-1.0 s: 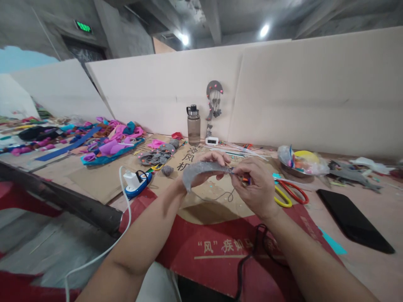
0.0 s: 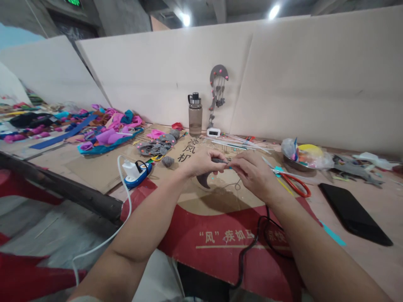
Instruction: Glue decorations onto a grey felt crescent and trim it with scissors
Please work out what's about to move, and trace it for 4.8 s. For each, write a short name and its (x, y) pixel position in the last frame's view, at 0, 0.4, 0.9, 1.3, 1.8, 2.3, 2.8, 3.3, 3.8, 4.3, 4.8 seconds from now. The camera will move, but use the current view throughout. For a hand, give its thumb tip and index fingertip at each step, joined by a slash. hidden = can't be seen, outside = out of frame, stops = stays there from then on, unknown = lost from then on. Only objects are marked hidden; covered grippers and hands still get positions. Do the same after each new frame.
grey felt crescent: (205, 174) (213, 164) (221, 159) (224, 159) (223, 158) (217, 153) (223, 160) (222, 159) (219, 156) (221, 157) (220, 172)
left hand: (229, 169)/(227, 169) (223, 167)/(225, 168) (228, 163)/(229, 163) (228, 159)/(229, 160) (227, 157)/(229, 152) (226, 152)/(225, 150) (229, 157)/(229, 158) (227, 156)/(231, 156) (230, 156)/(230, 154) (235, 154)/(230, 155) (232, 148)/(226, 154)
right hand: (233, 167)/(228, 168) (235, 166)/(224, 157) (235, 160)/(234, 163) (238, 160)/(236, 161) (239, 158)/(234, 158) (239, 158)/(231, 153) (239, 156)/(235, 156) (238, 159)/(234, 157) (235, 155)/(235, 158) (235, 153)/(238, 160) (237, 154)/(235, 158)

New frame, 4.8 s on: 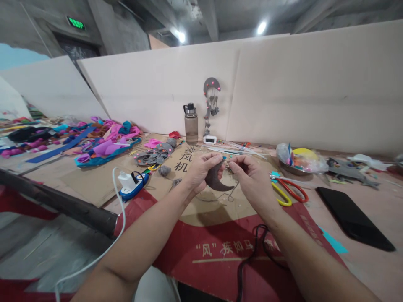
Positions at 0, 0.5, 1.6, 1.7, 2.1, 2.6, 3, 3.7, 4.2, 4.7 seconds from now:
grey felt crescent: (215, 180) (213, 182) (213, 166) (214, 169) (212, 177) (210, 179) (216, 169) (215, 181) (214, 183) (217, 167)
grey yarn strand: (227, 195) (229, 197) (228, 192) (227, 191) (229, 191) (233, 186) (212, 192) hidden hidden (226, 185)
left hand: (224, 156)/(220, 162) (228, 165)/(223, 169) (224, 161)/(222, 159) (223, 159)/(222, 158) (223, 155)/(220, 159) (223, 158)/(218, 162) (227, 171)/(227, 171) (226, 159)/(224, 158) (225, 161)/(220, 162) (226, 170)/(228, 167)
right hand: (230, 162)/(229, 166) (227, 165)/(229, 170) (229, 165)/(223, 161) (229, 166)/(223, 161) (232, 167)/(222, 160) (232, 163)/(231, 164) (229, 165)/(232, 169) (233, 167)/(224, 160) (232, 165)/(228, 164) (230, 165)/(231, 167)

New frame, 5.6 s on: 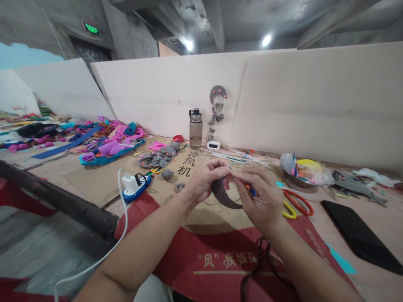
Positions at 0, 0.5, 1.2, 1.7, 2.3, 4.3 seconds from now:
grey felt crescent: (220, 192) (217, 178) (219, 182) (223, 181) (200, 169) (205, 182)
red and yellow handled scissors: (293, 203) (293, 203) (293, 203) (293, 203) (277, 195) (282, 205)
grey yarn strand: (230, 198) (229, 201) (228, 197) (229, 201) (208, 191) (208, 200)
left hand: (232, 170)/(228, 171) (227, 182)/(228, 180) (223, 189)/(226, 187) (232, 184)/(234, 183) (202, 147)/(199, 150) (214, 159)/(212, 157)
right hand: (237, 180)/(233, 176) (235, 181)/(233, 180) (236, 188)/(234, 189) (233, 184)/(234, 185) (262, 169)/(259, 172) (272, 213)/(259, 194)

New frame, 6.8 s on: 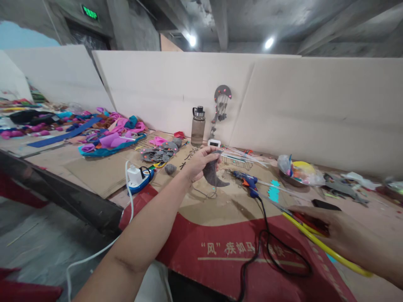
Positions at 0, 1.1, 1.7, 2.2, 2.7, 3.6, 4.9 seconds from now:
grey felt crescent: (211, 174) (219, 185) (222, 173) (224, 171) (219, 186) (213, 172) (211, 177)
red and yellow handled scissors: (299, 221) (315, 231) (315, 231) (315, 231) (315, 231) (315, 231) (288, 185)
left hand: (222, 155)/(218, 152) (235, 166)/(231, 166) (227, 180)/(227, 179) (230, 174)/(230, 172) (238, 168)/(234, 167) (225, 156)/(218, 153) (224, 161)/(220, 159)
right hand: (298, 226)/(286, 212) (236, 165)/(235, 167) (235, 174)/(234, 179) (235, 169)/(234, 172) (241, 173)/(233, 168) (245, 186)/(251, 190) (286, 189)/(284, 181)

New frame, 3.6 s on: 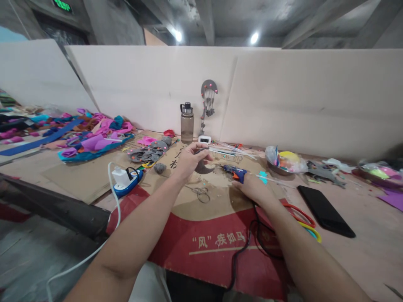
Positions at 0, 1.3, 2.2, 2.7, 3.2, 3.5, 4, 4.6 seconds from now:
grey felt crescent: (201, 167) (200, 172) (202, 161) (197, 164) (198, 153) (202, 165) (205, 166) (205, 164)
red and yellow handled scissors: (300, 220) (273, 174) (272, 177) stops
blue hot glue gun: (236, 173) (238, 174) (237, 168) (237, 155) (245, 158) (253, 160) (249, 162) (247, 162)
left hand: (211, 150)/(206, 148) (212, 156)/(208, 154) (210, 151)/(206, 150) (203, 145)/(196, 144) (209, 151)/(204, 149) (209, 147)/(202, 147) (212, 150)/(207, 150) (213, 152)/(209, 151)
right hand: (235, 179)/(241, 182) (274, 179)/(272, 171) (238, 176)/(238, 176) (234, 169)/(235, 163) unknown

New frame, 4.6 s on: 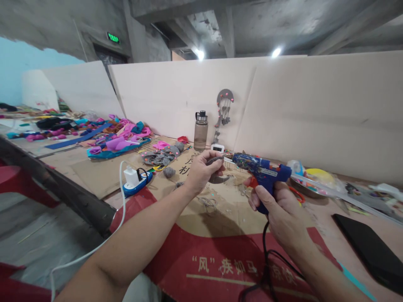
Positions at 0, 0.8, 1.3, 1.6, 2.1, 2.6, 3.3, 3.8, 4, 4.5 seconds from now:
grey felt crescent: (215, 172) (214, 179) (215, 182) (214, 181) (215, 178) (215, 169) (211, 162) stops
blue hot glue gun: (264, 173) (261, 175) (270, 174) (264, 174) (263, 174) (266, 174) (276, 170) (270, 171) stops
right hand: (256, 184)/(259, 189) (254, 188)/(254, 192) (260, 186)/(257, 186) (257, 187)/(255, 187) (256, 187)/(254, 188) (260, 186)/(263, 194) (268, 184)/(271, 196) (265, 186)/(268, 194) (263, 186)/(265, 190) (265, 189)/(266, 191)

